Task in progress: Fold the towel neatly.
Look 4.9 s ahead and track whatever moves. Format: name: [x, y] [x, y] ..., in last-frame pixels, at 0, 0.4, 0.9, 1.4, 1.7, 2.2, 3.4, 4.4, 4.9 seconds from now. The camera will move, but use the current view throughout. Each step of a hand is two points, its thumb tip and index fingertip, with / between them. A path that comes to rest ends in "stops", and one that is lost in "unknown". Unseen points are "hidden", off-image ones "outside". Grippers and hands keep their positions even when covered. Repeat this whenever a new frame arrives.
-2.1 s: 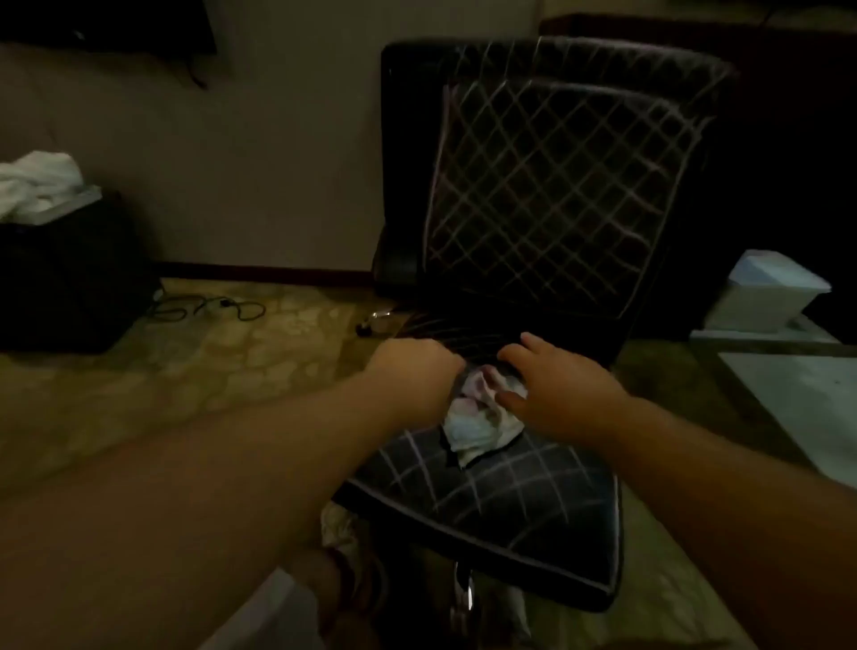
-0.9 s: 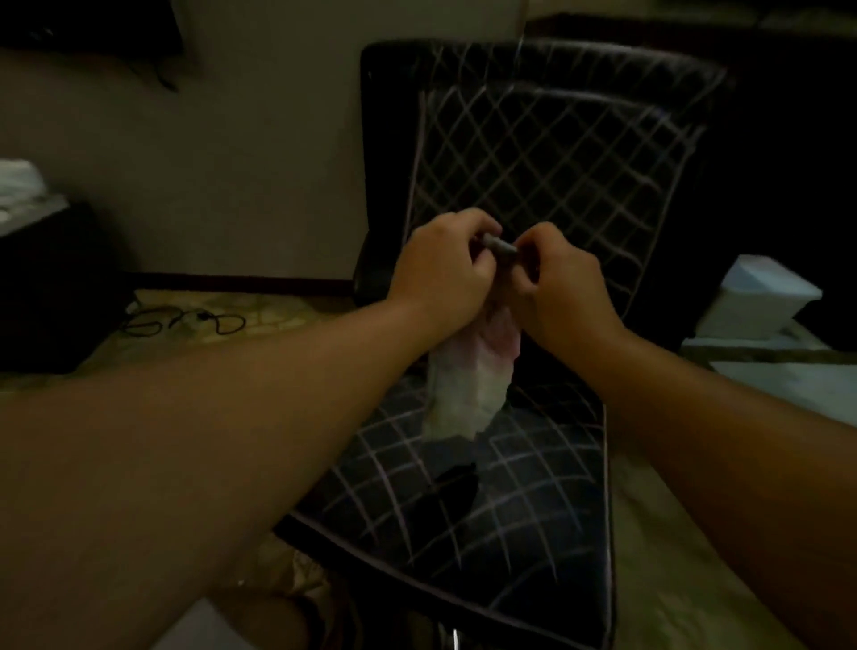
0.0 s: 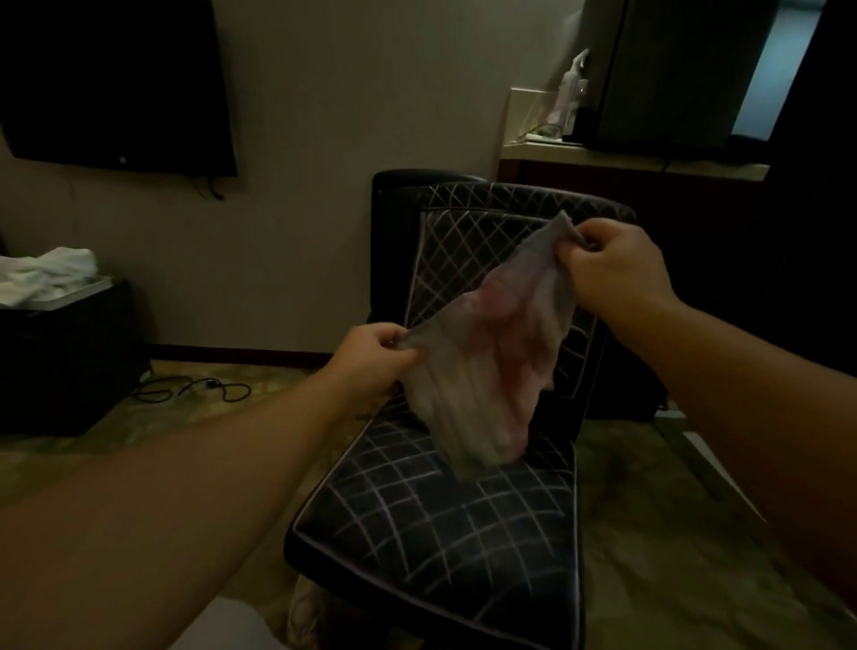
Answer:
small white towel with pink stains: [493, 355] [476, 364] [477, 357] [458, 372] [443, 376] [432, 364] [453, 383] [449, 368] [453, 376]
left hand: [424, 352]/[424, 348] [410, 295]/[406, 293] [432, 300]/[437, 289] [463, 310]/[469, 303] [472, 301]/[468, 292] [454, 298]/[435, 290] [440, 321]/[443, 315] [468, 305]/[457, 275] [472, 286]/[464, 285]
right hand: [559, 230]/[549, 247] [555, 278]/[557, 281] [566, 299]/[551, 290] [501, 307]/[486, 295] [466, 300]/[451, 299] [477, 302]/[465, 302] [496, 326]/[482, 312] [491, 304]/[464, 298] [468, 333]/[449, 334]

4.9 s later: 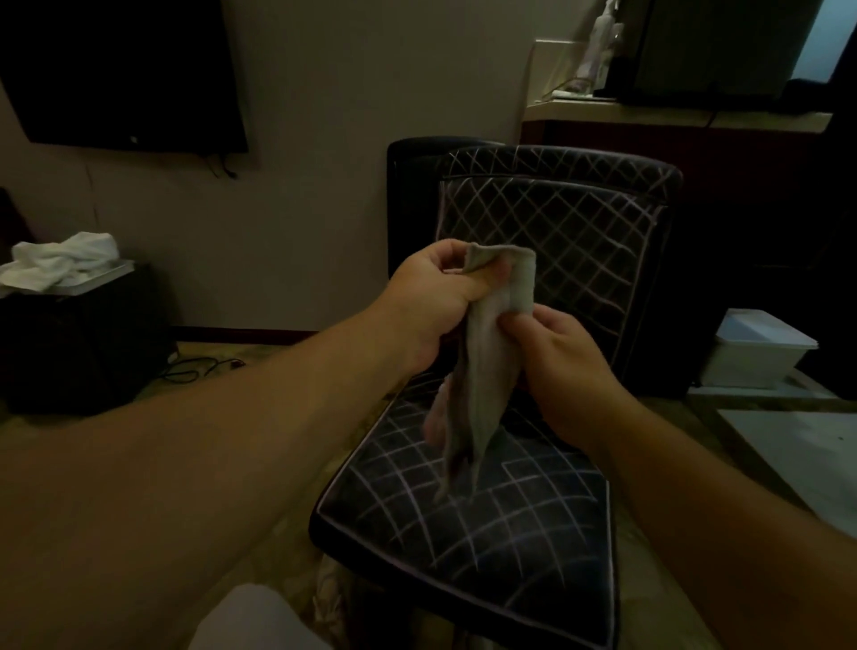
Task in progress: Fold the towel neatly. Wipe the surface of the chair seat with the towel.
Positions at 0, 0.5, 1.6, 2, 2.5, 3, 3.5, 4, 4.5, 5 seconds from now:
small white towel with pink stains: [483, 362] [522, 378] [530, 410] [589, 560] [565, 638] [609, 630] [708, 604] [681, 595] stops
black swivel chair with crosshatch lines: [502, 422] [502, 422] [502, 422] [502, 422] [493, 429] [489, 424] [481, 422] stops
left hand: [505, 259]/[495, 259] [518, 362]/[497, 305] [522, 363]/[525, 346] [505, 523]/[511, 507] [477, 616]/[500, 563] [516, 608]/[527, 560] [568, 596]/[562, 568] [582, 595]/[577, 559] stops
right hand: [500, 313]/[478, 315] [542, 303]/[544, 310] [528, 366]/[530, 352] [588, 525]/[579, 522] [571, 602]/[570, 608] [617, 604]/[621, 606] [693, 567]/[707, 577] [664, 580]/[667, 587] [668, 560]/[671, 576] [663, 558]/[670, 570]

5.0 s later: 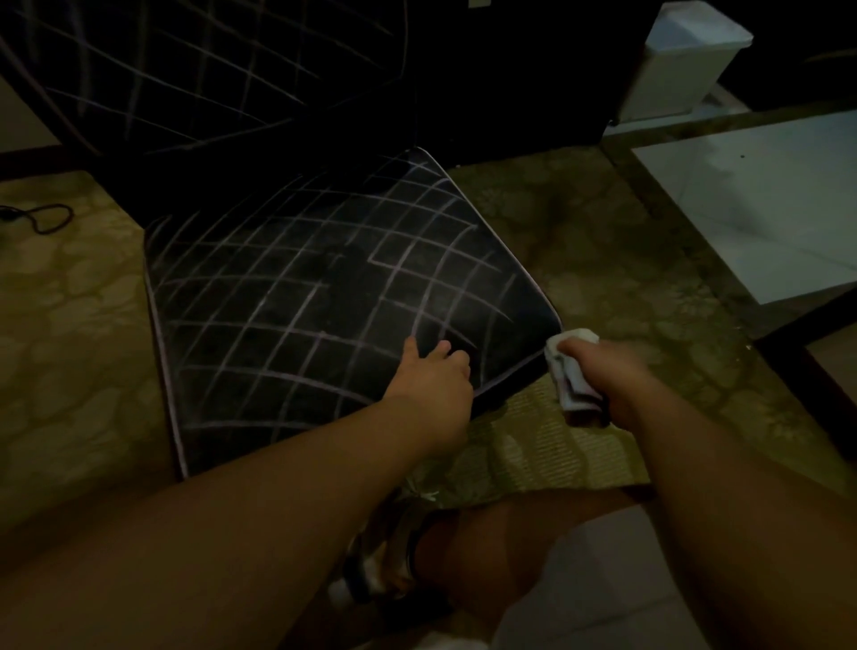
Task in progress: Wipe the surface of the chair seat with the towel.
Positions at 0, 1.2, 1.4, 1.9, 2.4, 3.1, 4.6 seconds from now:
small white towel with pink stains: [574, 377] [561, 372] [560, 368] [562, 372] [539, 388] [540, 375] [528, 374]
black swivel chair with crosshatch lines: [317, 232] [313, 234] [311, 234] [311, 233] [308, 234] [303, 235] [298, 243]
left hand: [461, 419]/[464, 371] [433, 415]/[437, 372] [434, 418]/[436, 377] [435, 426]/[434, 381] [435, 425]/[442, 370] [443, 422]/[450, 360] [454, 400]/[455, 335]
right hand: [561, 347]/[568, 354] [542, 345]/[554, 344] [548, 339]/[560, 338] [551, 342]/[564, 353] [519, 350]/[529, 364] [525, 340]/[538, 352] [514, 338]/[529, 345]

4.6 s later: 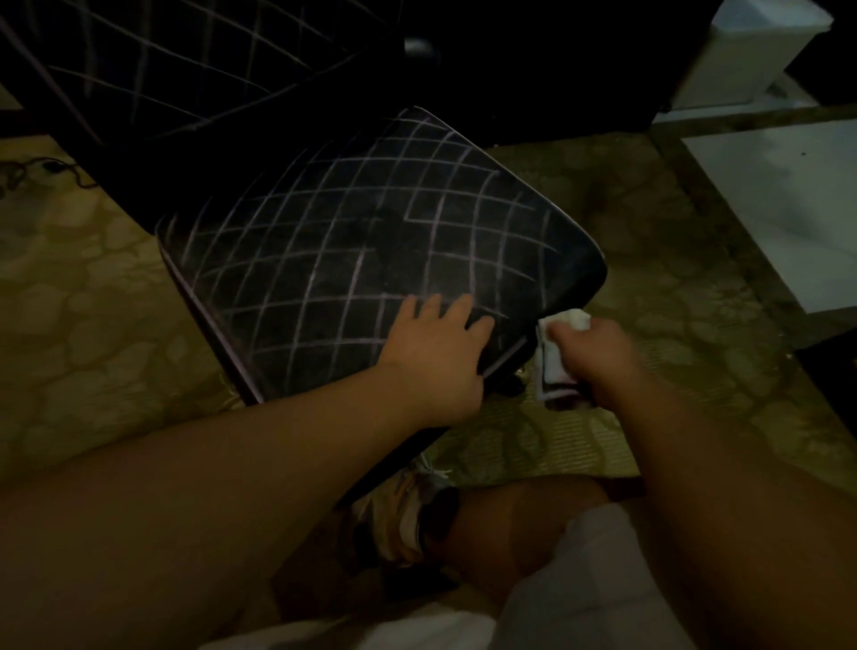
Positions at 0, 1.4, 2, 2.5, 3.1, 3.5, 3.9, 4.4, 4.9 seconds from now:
small white towel with pink stains: [560, 359] [541, 382] [538, 373] [537, 373] [535, 388] [536, 392] [533, 396] stops
black swivel chair with crosshatch lines: [337, 204] [326, 208] [320, 213] [313, 215] [312, 217] [309, 218] [308, 219] [303, 223] [302, 223]
left hand: [483, 377]/[489, 312] [432, 418]/[436, 371] [438, 421]/[450, 357] [450, 416]/[465, 349] [460, 411]/[470, 345] [462, 410]/[473, 342] [464, 412]/[477, 339] [430, 418]/[427, 380] [424, 429]/[425, 392]
right hand: [549, 321]/[563, 330] [517, 345]/[529, 348] [529, 331]/[541, 347] [527, 338]/[549, 338] [514, 351]/[526, 347] [515, 353]/[525, 345] [509, 360]/[519, 351] [513, 355]/[525, 347] [514, 353]/[533, 345]

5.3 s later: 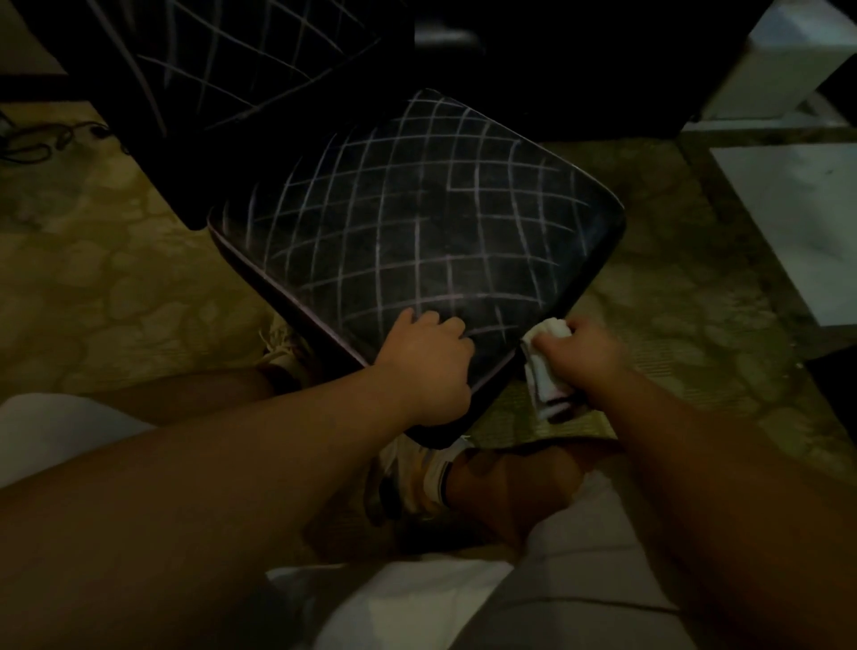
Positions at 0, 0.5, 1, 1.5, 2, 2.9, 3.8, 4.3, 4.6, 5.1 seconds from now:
small white towel with pink stains: [549, 370] [559, 363] [570, 368] [572, 376] [567, 373] [586, 378] [611, 352] [618, 365] [618, 363] [613, 378]
black swivel chair with crosshatch lines: [364, 186] [357, 193] [353, 197] [350, 199] [351, 200] [345, 206] [359, 204] stops
left hand: [466, 383]/[465, 348] [484, 385]/[485, 335] [506, 383]/[507, 324] [483, 388]/[489, 335] [470, 393]/[483, 341] [501, 387]/[499, 345] [532, 371]/[529, 324] [540, 362]/[531, 326] [541, 365]/[531, 326] [531, 351]/[529, 325]
right hand: [536, 330]/[552, 328] [550, 323]/[563, 323] [545, 334]/[561, 327] [547, 340]/[561, 331] [549, 333]/[567, 329] [565, 350]/[571, 366] [594, 316]/[605, 328] [586, 336]/[594, 345] [586, 335]/[595, 345] [579, 351]/[585, 352]

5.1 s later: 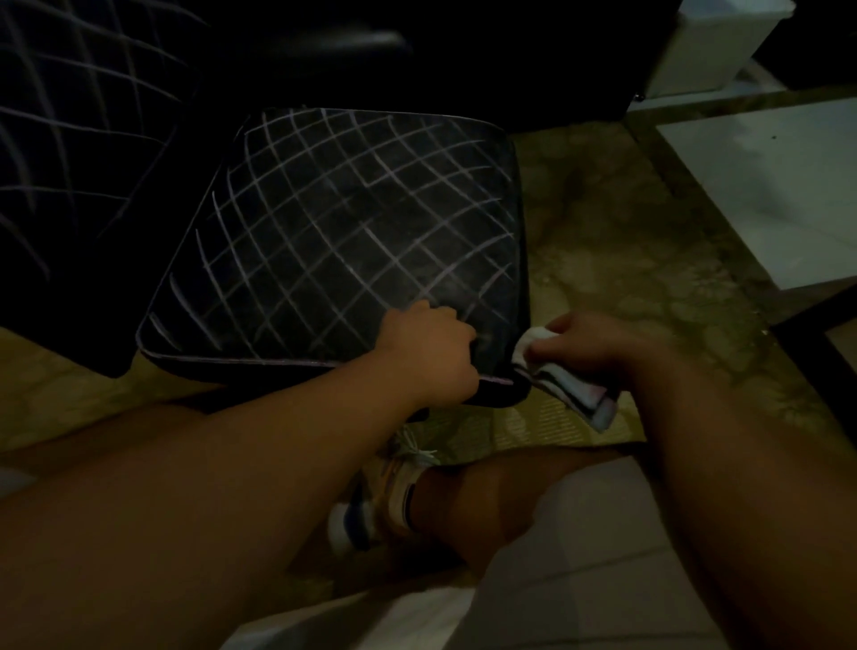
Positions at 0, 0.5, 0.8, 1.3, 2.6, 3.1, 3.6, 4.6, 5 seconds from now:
small white towel with pink stains: [562, 379] [535, 362] [514, 344] [496, 367] [491, 349] [498, 372] [534, 353] [524, 340] [527, 325]
black swivel chair with crosshatch lines: [269, 225] [280, 227] [281, 231] [284, 214] [309, 201] stops
left hand: [473, 362]/[472, 332] [445, 376]/[447, 346] [412, 392]/[412, 367] [370, 403]/[367, 384] [401, 463]/[401, 411] [404, 460]/[411, 394] [386, 471]/[392, 420] [396, 475]/[392, 436] [402, 482]/[392, 425]
right hand: [525, 354]/[533, 354] [496, 335]/[510, 335] [490, 303]/[506, 311] [460, 341]/[477, 336] [465, 317]/[481, 302] [470, 340]/[494, 325] [516, 320]/[542, 308] [504, 310]/[523, 298] [518, 291]/[539, 280]

